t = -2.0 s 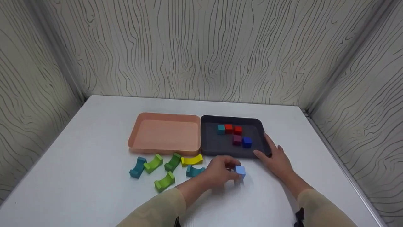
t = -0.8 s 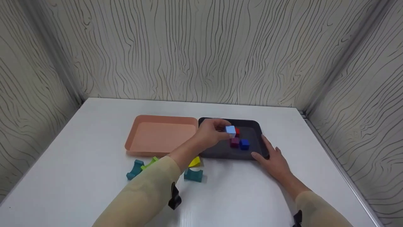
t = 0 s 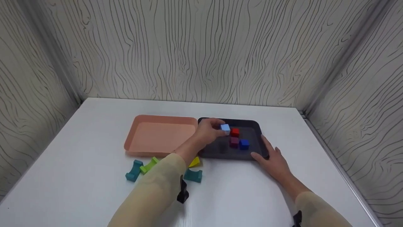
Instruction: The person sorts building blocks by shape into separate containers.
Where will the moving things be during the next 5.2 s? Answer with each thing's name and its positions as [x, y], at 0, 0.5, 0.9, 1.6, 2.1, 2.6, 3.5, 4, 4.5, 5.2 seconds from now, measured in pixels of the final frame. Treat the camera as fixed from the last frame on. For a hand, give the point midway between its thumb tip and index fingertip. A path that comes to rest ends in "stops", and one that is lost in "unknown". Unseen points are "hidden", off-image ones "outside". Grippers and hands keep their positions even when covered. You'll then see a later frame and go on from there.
light blue cube: [225, 129] [225, 130] [225, 133] [226, 136] stops
left hand: [231, 133] [230, 135] [231, 137] [232, 141] [231, 143] [230, 143] [229, 139] [226, 131] [216, 128] [175, 127]

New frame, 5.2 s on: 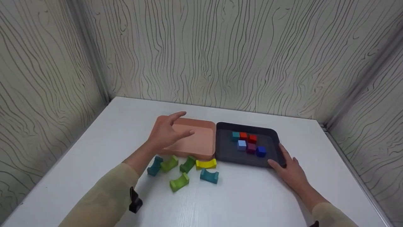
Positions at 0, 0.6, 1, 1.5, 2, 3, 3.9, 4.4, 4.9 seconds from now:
left hand: [196, 128] [170, 135] [166, 140] [168, 142] stops
right hand: [280, 157] [280, 157] [280, 157] [282, 157] [280, 154] [237, 165] [220, 176] [218, 180] [218, 181]

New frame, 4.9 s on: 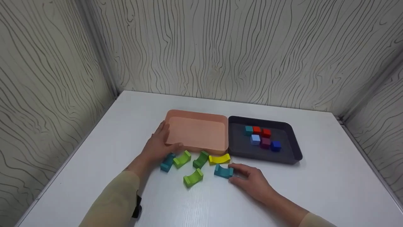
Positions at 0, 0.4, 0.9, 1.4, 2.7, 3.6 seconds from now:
teal arch block: [224, 172] [224, 172] [225, 171] [226, 161] [211, 119] [192, 116]
right hand: [233, 177] [233, 176] [234, 175] [235, 165] [221, 125] [202, 121]

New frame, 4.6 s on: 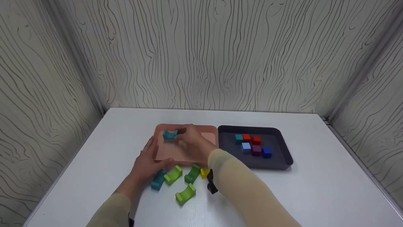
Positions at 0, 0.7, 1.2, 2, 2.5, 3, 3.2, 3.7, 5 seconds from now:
right hand: [181, 138] [176, 138] [177, 137] [182, 130] [192, 131] [207, 138] [212, 143] [225, 161] [228, 174]

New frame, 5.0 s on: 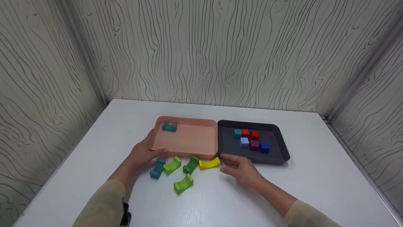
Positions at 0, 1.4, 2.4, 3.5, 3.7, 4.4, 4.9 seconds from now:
yellow arch block: [210, 164] [209, 166] [210, 168] [207, 148] [206, 144] [198, 135] [193, 129]
right hand: [225, 167] [221, 171] [222, 173] [220, 154] [218, 150] [210, 141] [206, 134]

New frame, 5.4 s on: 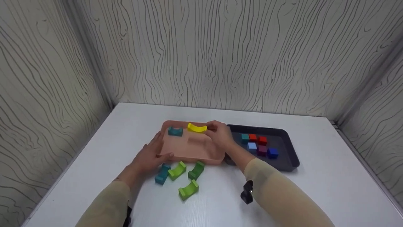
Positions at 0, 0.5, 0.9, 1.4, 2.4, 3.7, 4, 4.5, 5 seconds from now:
right hand: [210, 134] [209, 134] [207, 135] [205, 136] [204, 135] [209, 128] [210, 132] [209, 147] [208, 166]

